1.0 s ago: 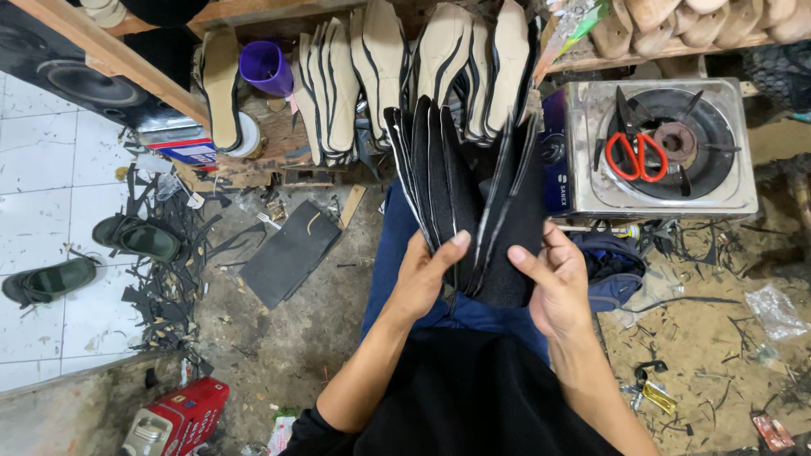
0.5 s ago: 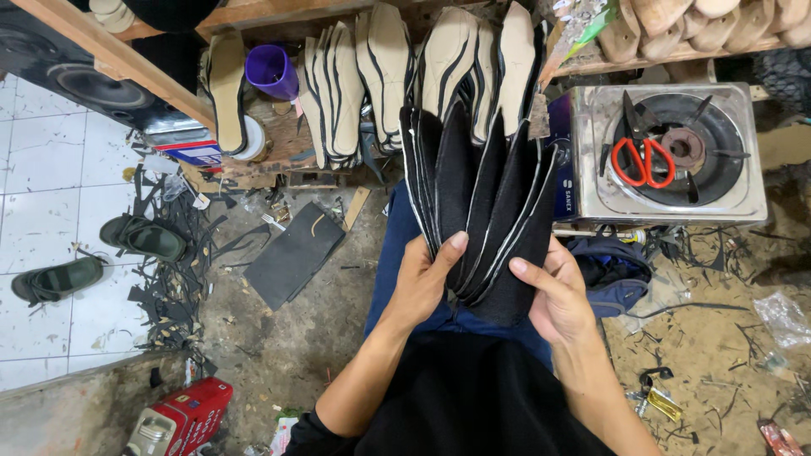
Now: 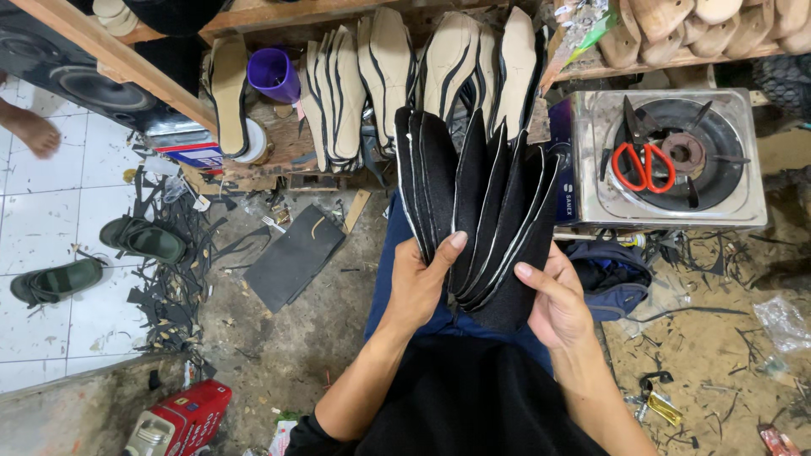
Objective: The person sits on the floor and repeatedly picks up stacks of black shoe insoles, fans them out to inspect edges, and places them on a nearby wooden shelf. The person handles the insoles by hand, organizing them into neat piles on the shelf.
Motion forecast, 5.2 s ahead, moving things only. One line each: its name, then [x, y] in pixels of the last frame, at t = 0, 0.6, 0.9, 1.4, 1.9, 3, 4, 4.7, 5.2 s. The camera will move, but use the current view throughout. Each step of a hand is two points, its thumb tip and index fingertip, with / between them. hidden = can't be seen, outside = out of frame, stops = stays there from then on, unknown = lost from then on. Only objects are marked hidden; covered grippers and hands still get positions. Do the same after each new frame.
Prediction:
stack of black shoe uppers: [478, 215] [476, 220] [472, 220] [471, 217] [476, 212] [501, 227] [538, 213] stops
left hand: [454, 243]/[467, 251] [419, 234]/[436, 239] [433, 229]/[452, 236] [481, 256]/[476, 236] [444, 242]/[459, 245] [447, 252]/[464, 221] [519, 293]/[490, 237] [500, 287]/[486, 255] [488, 280]/[477, 243]
right hand: [518, 269]/[514, 227] [525, 267]/[515, 230] [522, 269]/[514, 233] [518, 271]/[513, 231] [542, 250]/[524, 230] [575, 239]/[532, 225] [573, 240]/[541, 230] [562, 241]/[549, 222] [562, 241]/[553, 220]

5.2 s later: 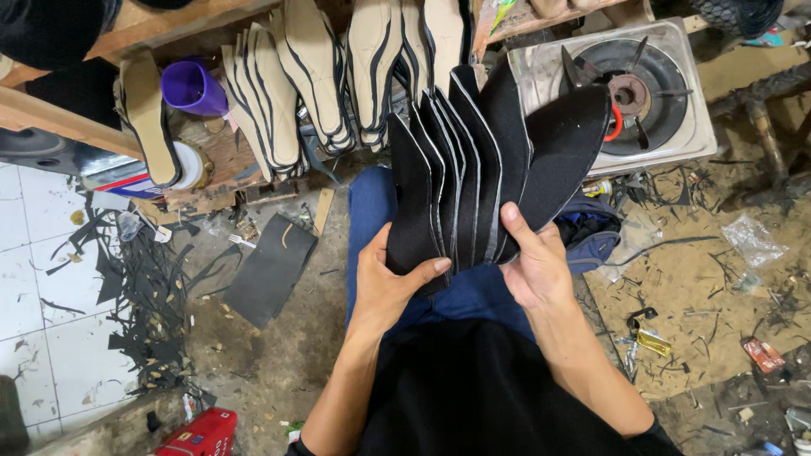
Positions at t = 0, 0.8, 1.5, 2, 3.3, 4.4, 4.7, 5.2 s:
stack of black shoe uppers: [484, 180] [475, 187] [477, 184] [453, 189] [423, 244] [390, 232] [394, 222] outside
left hand: [447, 262]/[430, 227] [444, 268]/[432, 236] [427, 246]/[426, 218] [465, 297]/[450, 220] [406, 255]/[410, 236] [356, 222]/[358, 196] [333, 218]/[355, 199] [402, 235]/[403, 223]
right hand: [513, 207]/[503, 187] [495, 224]/[487, 196] [481, 231]/[487, 197] [495, 230]/[459, 225] [451, 242]/[438, 221] [419, 327]/[407, 275] [431, 316]/[405, 274] [454, 109]/[460, 45]

